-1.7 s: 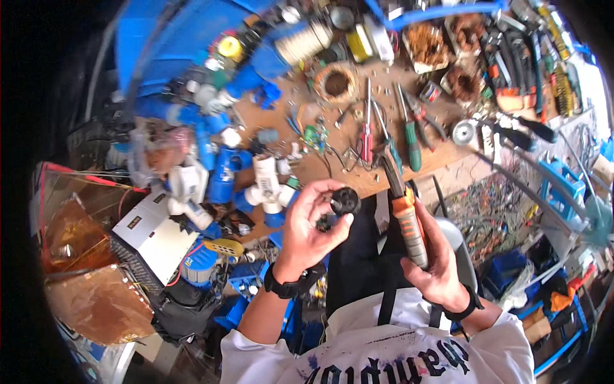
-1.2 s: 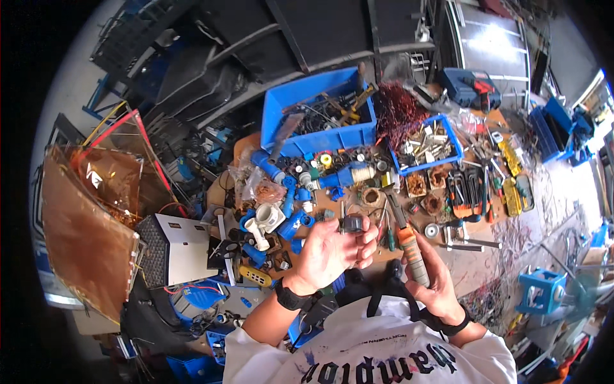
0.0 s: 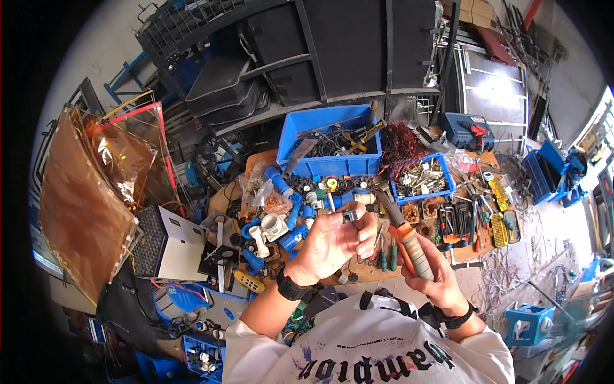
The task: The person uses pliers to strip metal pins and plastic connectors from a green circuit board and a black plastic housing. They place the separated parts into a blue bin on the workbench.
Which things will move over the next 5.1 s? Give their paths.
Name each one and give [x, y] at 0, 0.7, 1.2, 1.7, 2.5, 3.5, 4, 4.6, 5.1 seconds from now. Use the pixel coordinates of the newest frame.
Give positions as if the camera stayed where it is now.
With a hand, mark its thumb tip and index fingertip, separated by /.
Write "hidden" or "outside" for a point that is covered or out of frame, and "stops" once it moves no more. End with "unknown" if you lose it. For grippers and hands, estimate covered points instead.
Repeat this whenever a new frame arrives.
round black plastic housing: [349, 216] [345, 225] [336, 225] [336, 222] [333, 223] [328, 224] [314, 221] [312, 232] [296, 233]
orange-handled pliers: [405, 236] [415, 229] [373, 247] [424, 236] [366, 238] [364, 243] [413, 240] [390, 237] [393, 239]
left hand: [336, 213]/[362, 219] [364, 228]/[349, 219] [351, 229]/[336, 217] [351, 224]/[336, 214] [349, 226]/[332, 214] [343, 226]/[325, 214] [333, 220]/[328, 219] [293, 219]/[329, 234] [292, 240]/[306, 221]
right hand: [410, 285]/[406, 234] [421, 283]/[421, 221] [408, 287]/[394, 235] [423, 278]/[439, 224] [399, 282]/[391, 229] [396, 288]/[390, 234] [406, 286]/[420, 224] [396, 292]/[386, 254] [392, 267]/[392, 247]

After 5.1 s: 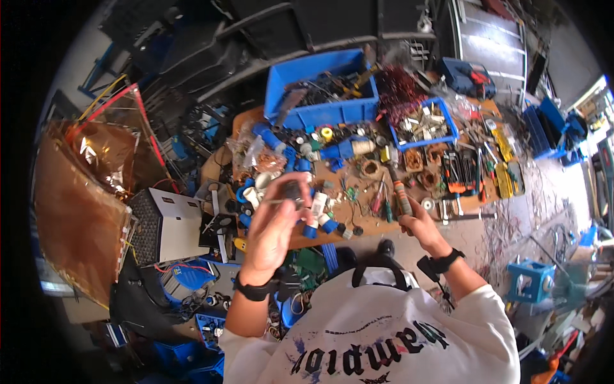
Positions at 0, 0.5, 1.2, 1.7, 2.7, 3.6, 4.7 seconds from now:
round black plastic housing: [293, 194] [280, 244] [277, 249] [290, 240] [300, 223] [293, 242] [344, 196]
orange-handled pliers: [400, 190] [371, 213] [362, 202] stops
red-handled needle-nose pliers: [406, 188] [406, 188] [406, 188] [406, 188] [409, 182] [400, 206] [430, 235]
left hand: [289, 203]/[303, 178] [281, 251]/[278, 234] [278, 251]/[273, 243] [291, 243]/[290, 236] [299, 226]/[298, 218] [295, 244]/[290, 238] [345, 209]/[349, 185]
right hand: [401, 221]/[398, 198] [365, 234]/[376, 218] [378, 218]/[386, 202] [406, 219]/[414, 201] [403, 182]/[400, 181] [397, 209]/[397, 208] [424, 251]/[419, 243]

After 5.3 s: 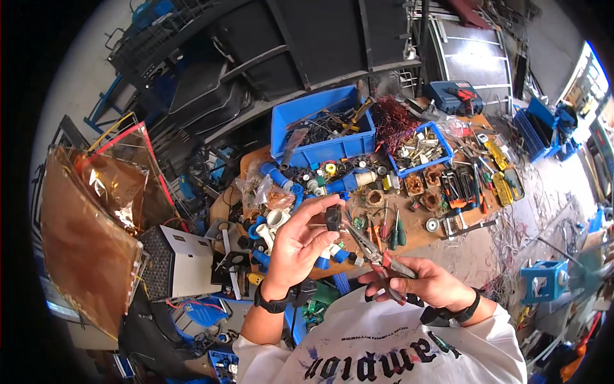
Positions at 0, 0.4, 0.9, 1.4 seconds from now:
left hand: [337, 235]/[335, 198] [330, 237]/[330, 199] [340, 236]/[344, 197] [339, 247]/[342, 209]
right hand: [388, 279]/[370, 265] [396, 285]/[373, 276] [405, 286]/[375, 272] [415, 283]/[380, 281]

